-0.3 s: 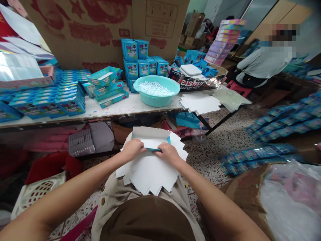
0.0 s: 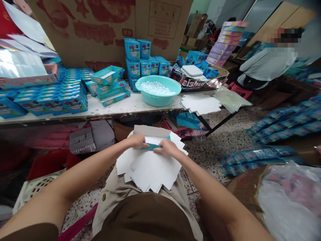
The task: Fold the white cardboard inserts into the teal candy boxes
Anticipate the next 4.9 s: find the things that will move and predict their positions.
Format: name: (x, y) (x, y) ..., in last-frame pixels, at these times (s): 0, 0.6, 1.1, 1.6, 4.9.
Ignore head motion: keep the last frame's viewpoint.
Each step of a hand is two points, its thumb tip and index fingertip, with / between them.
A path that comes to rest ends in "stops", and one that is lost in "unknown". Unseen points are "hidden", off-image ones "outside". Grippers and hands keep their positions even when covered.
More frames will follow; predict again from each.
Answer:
teal candy box with white interior: (152, 138) (149, 135) (152, 139) (152, 142) (88, 44)
left hand: (149, 146)/(142, 148) (138, 137)/(139, 128) (146, 143)/(148, 134) (140, 150)/(138, 152) (85, 52)/(83, 53)
right hand: (153, 150)/(160, 152) (133, 160)/(132, 150) (161, 149)/(156, 147) (160, 153)/(158, 153) unknown

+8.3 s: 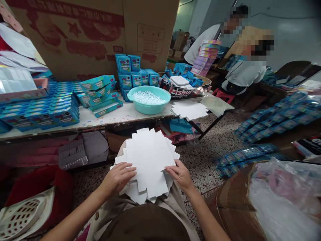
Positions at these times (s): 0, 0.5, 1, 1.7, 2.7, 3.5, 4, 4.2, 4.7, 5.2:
teal candy box with white interior: (149, 161) (148, 138) (147, 154) (151, 155) (155, 154) (152, 153) (153, 153) (154, 153) (154, 154) (147, 150)
right hand: (168, 168)/(165, 167) (163, 133)/(164, 137) (163, 169)/(160, 167) (155, 169)/(153, 169) (157, 175)/(151, 176) (151, 174)/(151, 176) (156, 172)/(154, 179) (154, 172)/(153, 178) (166, 164)/(164, 159) (138, 167)/(139, 163)

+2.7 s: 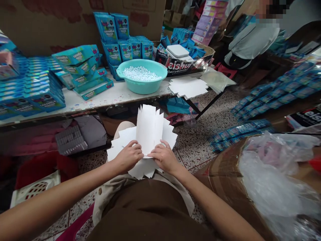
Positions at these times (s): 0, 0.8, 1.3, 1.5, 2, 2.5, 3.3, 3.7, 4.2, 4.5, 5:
teal candy box with white interior: (149, 136) (146, 135) (148, 135) (148, 136) (147, 136) (140, 133) (143, 141) (145, 142) (146, 140) (147, 141) (150, 137)
right hand: (152, 156)/(146, 157) (146, 155)/(146, 157) (151, 153)/(149, 159) (150, 153)/(148, 159) (161, 145)/(158, 140) (132, 149)/(133, 146) (151, 159)/(148, 160) (153, 158)/(153, 158) (157, 157)/(156, 156) (157, 158)/(154, 158) (159, 151)/(157, 152)

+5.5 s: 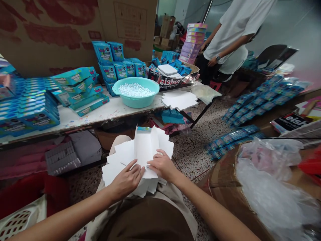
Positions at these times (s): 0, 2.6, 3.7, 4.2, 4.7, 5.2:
teal candy box with white interior: (147, 151) (147, 146) (144, 151) (141, 146) (141, 140) (141, 138)
right hand: (150, 165)/(149, 166) (148, 168)/(148, 166) (153, 162)/(150, 161) (148, 149)/(147, 150) (151, 150)/(151, 148) (147, 151)/(150, 148)

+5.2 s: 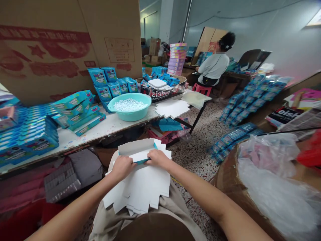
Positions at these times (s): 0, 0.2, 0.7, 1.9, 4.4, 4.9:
teal candy box with white interior: (139, 151) (139, 153) (136, 153) (142, 162) (135, 159) (56, 98)
left hand: (135, 163)/(130, 167) (136, 162)/(130, 169) (144, 165)/(143, 165) (125, 179)/(128, 178) (129, 171)/(126, 173) (51, 111)/(52, 105)
right hand: (145, 164)/(149, 160) (144, 164)/(150, 162) (150, 155)/(154, 147) (158, 175)/(155, 174) unknown

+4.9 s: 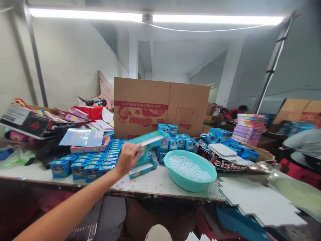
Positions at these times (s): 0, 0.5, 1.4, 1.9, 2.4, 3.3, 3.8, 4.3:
teal candy box with white interior: (147, 142) (152, 137) stops
left hand: (142, 152)/(143, 147) (154, 163)/(153, 154) outside unknown

